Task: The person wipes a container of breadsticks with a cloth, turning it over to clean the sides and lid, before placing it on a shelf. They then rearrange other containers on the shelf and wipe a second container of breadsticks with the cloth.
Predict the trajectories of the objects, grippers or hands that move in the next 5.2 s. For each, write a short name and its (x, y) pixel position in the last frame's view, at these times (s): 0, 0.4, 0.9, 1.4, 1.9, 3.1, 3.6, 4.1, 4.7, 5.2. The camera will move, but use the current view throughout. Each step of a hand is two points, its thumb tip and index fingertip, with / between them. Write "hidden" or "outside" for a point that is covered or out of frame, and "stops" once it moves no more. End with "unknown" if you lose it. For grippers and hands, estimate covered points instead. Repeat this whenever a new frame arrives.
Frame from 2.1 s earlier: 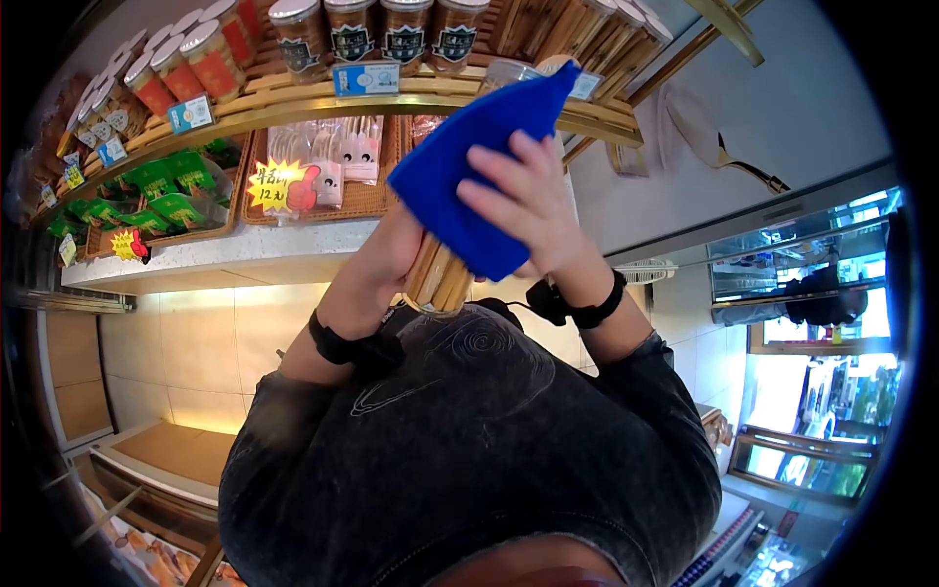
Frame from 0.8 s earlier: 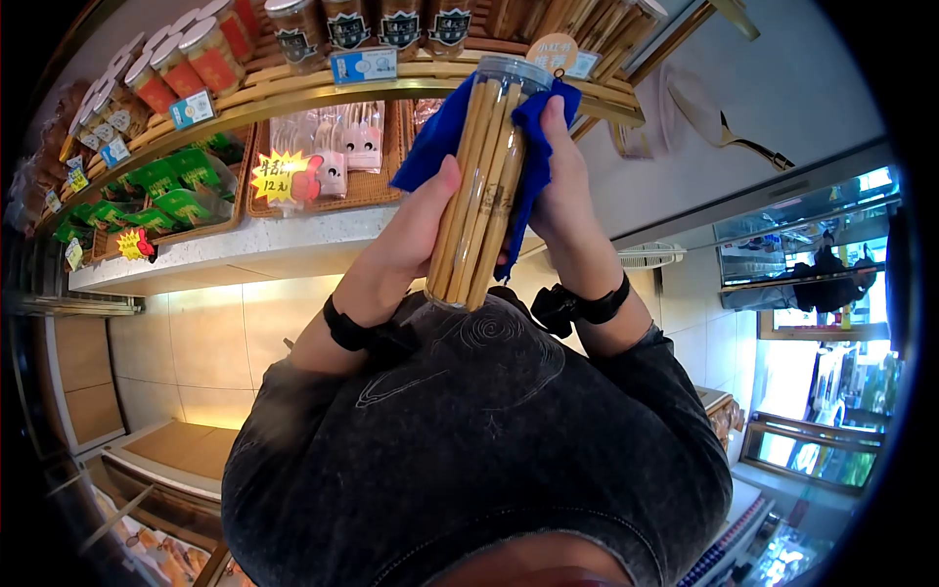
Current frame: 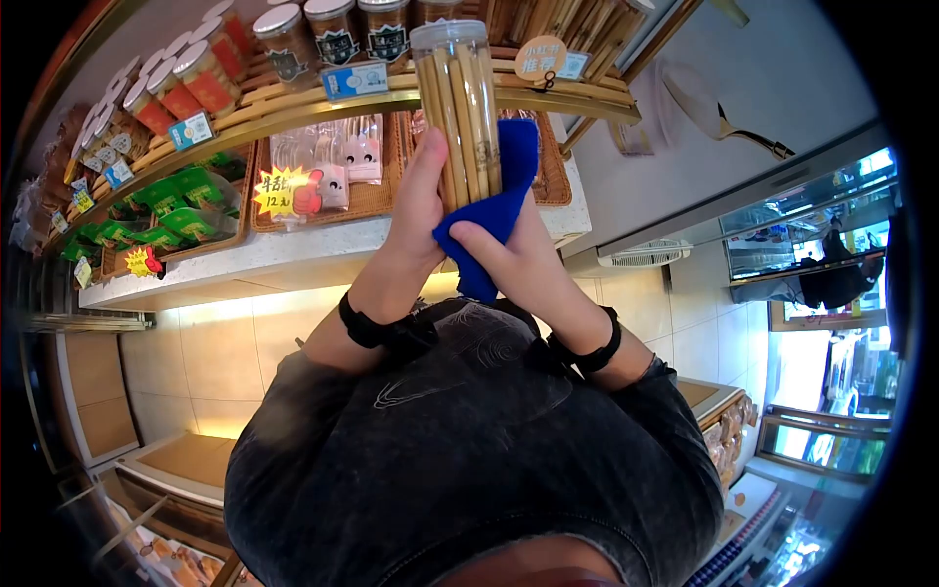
clear breadstick jar with white lid: (459, 129) (423, 128) (460, 146) (488, 194) (537, 157) (598, 117) (564, 106) (597, 124) (582, 139) (546, 129)
blue cloth: (496, 205) (499, 218) (488, 241) (499, 296) (554, 259) (612, 131) (600, 188) (604, 176) (617, 215) (602, 217)
left hand: (419, 125)/(478, 117) (390, 147)/(466, 119) (409, 148)/(466, 117) (462, 117)/(498, 106) (508, 75)/(537, 83) (588, 90)/(585, 90) (503, 29)/(568, 47) (591, 58)/(600, 73) (532, 22)/(563, 37) (461, 32)/(516, 30)
right hand: (454, 226)/(485, 157) (459, 231)/(495, 158) (469, 238)/(481, 184) (527, 207)/(481, 212) (581, 182)/(527, 187) (621, 103)/(598, 80) (592, 192)/(569, 137) (596, 161)/(579, 134) (613, 188)/(556, 168) (589, 206)/(552, 159)

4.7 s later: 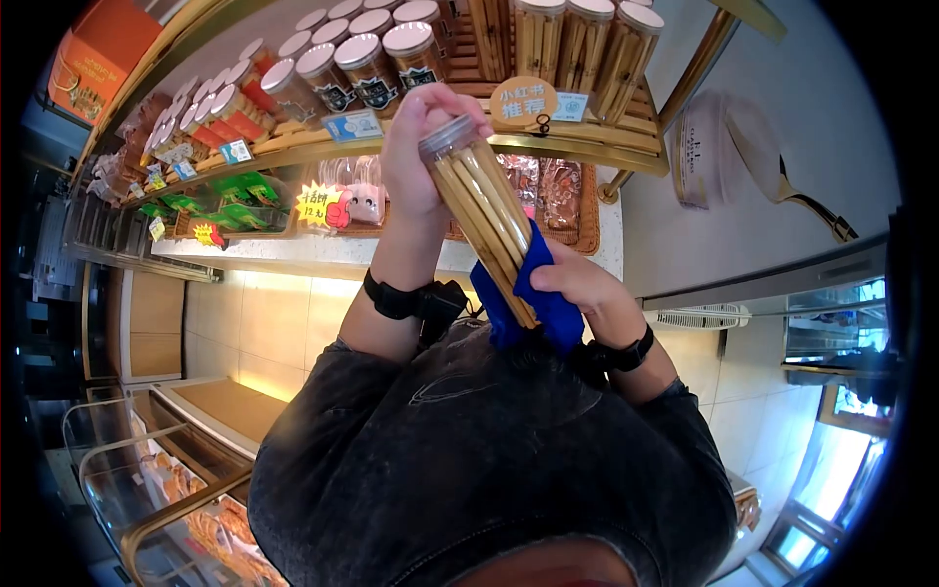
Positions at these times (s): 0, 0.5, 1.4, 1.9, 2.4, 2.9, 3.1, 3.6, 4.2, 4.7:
clear breadstick jar with white lid: (483, 217) (455, 202) (452, 246) (482, 184) (539, 179) (494, 177) (434, 168) (451, 176) (469, 192) (456, 202)
blue cloth: (540, 301) (531, 297) (525, 319) (517, 284) (542, 236) (518, 267) (506, 279) (535, 261) (553, 288) (549, 256)
left hand: (401, 96)/(454, 99) (350, 117)/(421, 95) (352, 166)/(426, 117) (433, 160)/(500, 160) (520, 212)/(534, 170) (488, 160)/(506, 131) (368, 125)/(452, 106) (432, 151)/(458, 122) (410, 132)/(461, 128) (354, 194)/(450, 140)
right hand: (524, 273)/(491, 237) (507, 286)/(493, 225) (505, 267)/(460, 260) (496, 238)/(491, 227) (522, 185)/(563, 144) (520, 207)/(501, 205) (490, 262)/(493, 207) (539, 196)/(526, 193) (529, 278)/(540, 197) (540, 237)/(535, 190)

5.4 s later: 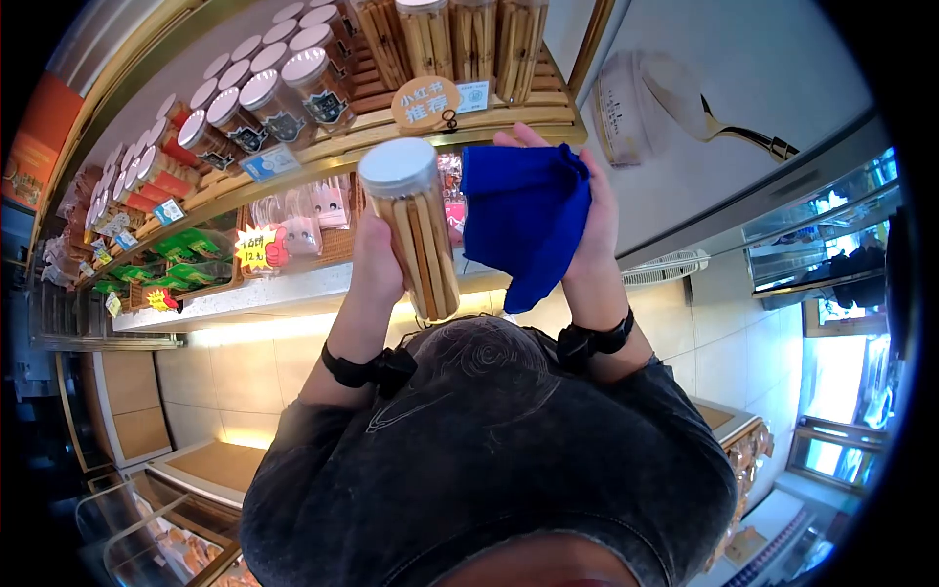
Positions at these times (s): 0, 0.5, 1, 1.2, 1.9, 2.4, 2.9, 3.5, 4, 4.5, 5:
clear breadstick jar with white lid: (414, 227) (421, 227) (389, 258) (370, 260) (397, 336) (451, 302) (539, 297) (590, 286) (560, 283) (509, 306) (416, 266)
blue cloth: (525, 213) (469, 251) (448, 234) (467, 248) (394, 300) (472, 274) (578, 270) (640, 274) (613, 269) (560, 293) (465, 246)
left hand: (357, 212)/(431, 170) (390, 210)/(438, 190) (348, 253)/(408, 219) (328, 254)/(385, 219) (424, 326)/(421, 267) (476, 322)/(458, 271) (561, 324)/(550, 266) (622, 315)/(609, 236) (593, 291)/(563, 244) (543, 293)/(515, 259) (446, 303)/(419, 229)
right hand: (584, 144)/(514, 127) (549, 176)/(473, 203) (469, 222)/(446, 225) (512, 205)/(481, 204) (412, 301)/(384, 271) (442, 228)/(437, 239) (573, 192)/(551, 231) (634, 320)/(626, 238) (608, 281)/(592, 238) (520, 238)/(528, 240) (465, 191)/(439, 193)

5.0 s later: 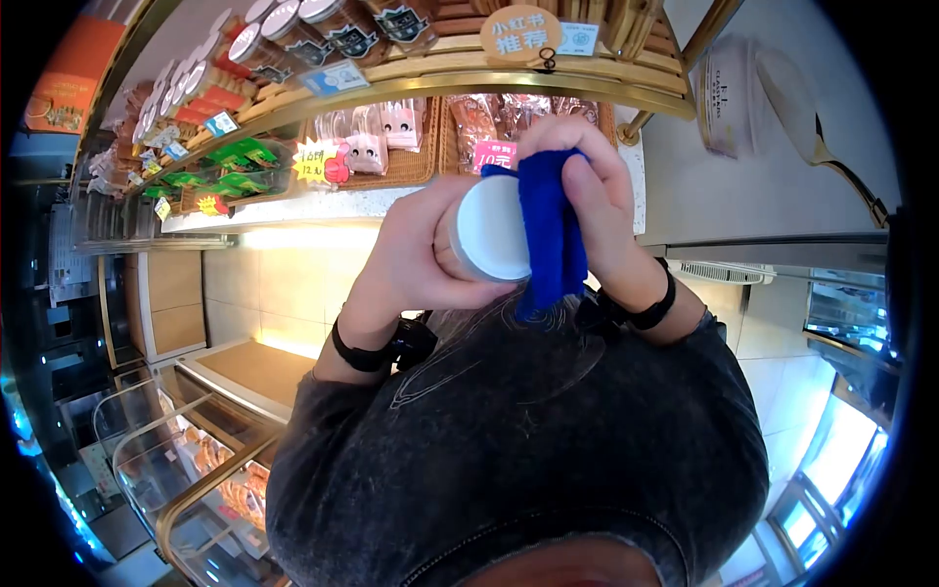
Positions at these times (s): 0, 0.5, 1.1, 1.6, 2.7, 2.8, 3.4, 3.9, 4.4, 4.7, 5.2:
clear breadstick jar with white lid: (484, 230) (419, 213) (445, 216) (423, 219) (413, 209) (411, 210) (457, 213) (540, 226) (687, 266) (684, 265) (608, 294)
blue cloth: (549, 227) (414, 188) (425, 182) (427, 198) (413, 193) (410, 190) (486, 211) (597, 235) (729, 272) (713, 245) (690, 293)
left hand: (510, 282)/(495, 187) (454, 232)/(427, 170) (480, 241)/(453, 184) (462, 251)/(426, 172) (449, 237)/(406, 168) (450, 237)/(405, 167) (490, 241)/(452, 169) (573, 245)/(548, 181) (691, 327)/(691, 245) (687, 323)/(690, 242) (634, 313)/(648, 251)
right hand: (563, 161)/(528, 153) (421, 244)/(400, 151) (440, 228)/(405, 163) (417, 250)/(393, 149) (392, 248)/(388, 140) (391, 249)/(386, 137) (471, 251)/(479, 180) (599, 219)/(593, 174) (740, 186)/(710, 204) (729, 221)/(705, 198) (699, 285)/(707, 225)

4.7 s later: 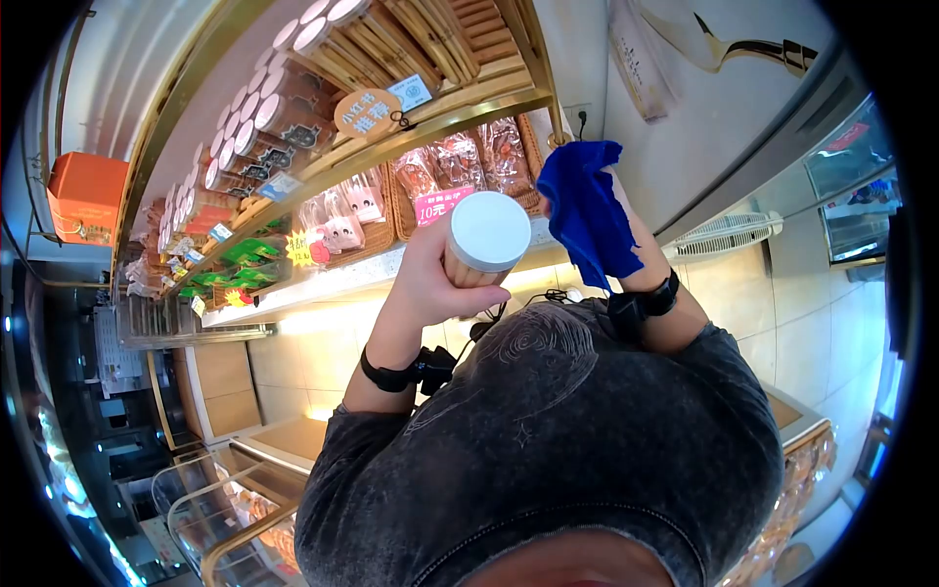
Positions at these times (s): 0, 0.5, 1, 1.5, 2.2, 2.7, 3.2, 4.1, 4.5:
clear breadstick jar with white lid: (483, 242) (443, 291) (436, 223) (350, 214) (380, 177) (216, 199) (220, 165) (298, 112) (308, 97)
blue cloth: (587, 210) (460, 264) (455, 210) (463, 257) (478, 204) (474, 262) (469, 246) (450, 235) (444, 236)
left hand: (503, 295)/(496, 219) (459, 301)/(473, 244) (461, 234)/(418, 186) (258, 236)/(280, 174) (312, 202)/(281, 156) (221, 219)/(149, 177) (202, 158)/(172, 134) (273, 96)/(264, 74) (287, 82)/(276, 56)
right hand: (589, 178)/(562, 168) (472, 254)/(448, 199) (448, 132)/(418, 157) (447, 240)/(428, 183) (493, 131)/(461, 135) (435, 200)/(427, 234) (441, 187)/(429, 217) (445, 176)/(431, 202) (446, 177)/(430, 202)

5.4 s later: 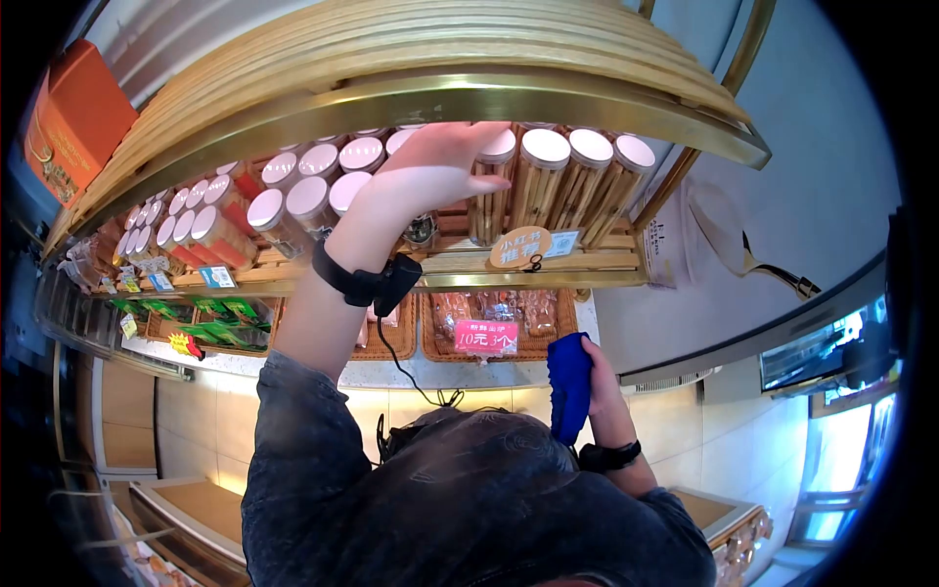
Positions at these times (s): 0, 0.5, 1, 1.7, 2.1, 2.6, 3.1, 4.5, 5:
blue cloth: (568, 384) (572, 385) (571, 385) (590, 343) (605, 317) (607, 333) (605, 335) (606, 334) (642, 384)
clear breadstick jar with white lid: (629, 129) (629, 129) (629, 129) (629, 129) (629, 129) (636, 132) (646, 161) (635, 344) (601, 357)
left hand: (502, 173)/(502, 124) (494, 178)/(497, 119) (502, 181)/(491, 117) (595, 355)/(598, 321) (617, 325)/(615, 311) (620, 340)/(612, 327) (617, 342)/(610, 328) (632, 372)/(617, 322) (615, 390)/(621, 356)
right hand: (586, 333)/(554, 345) (590, 333)/(557, 344) (590, 332)/(558, 342) (626, 338)/(609, 310) (689, 188)/(678, 159) (672, 130)/(638, 118) (665, 147)/(659, 130) (675, 295)/(671, 266) (663, 330)/(631, 326)

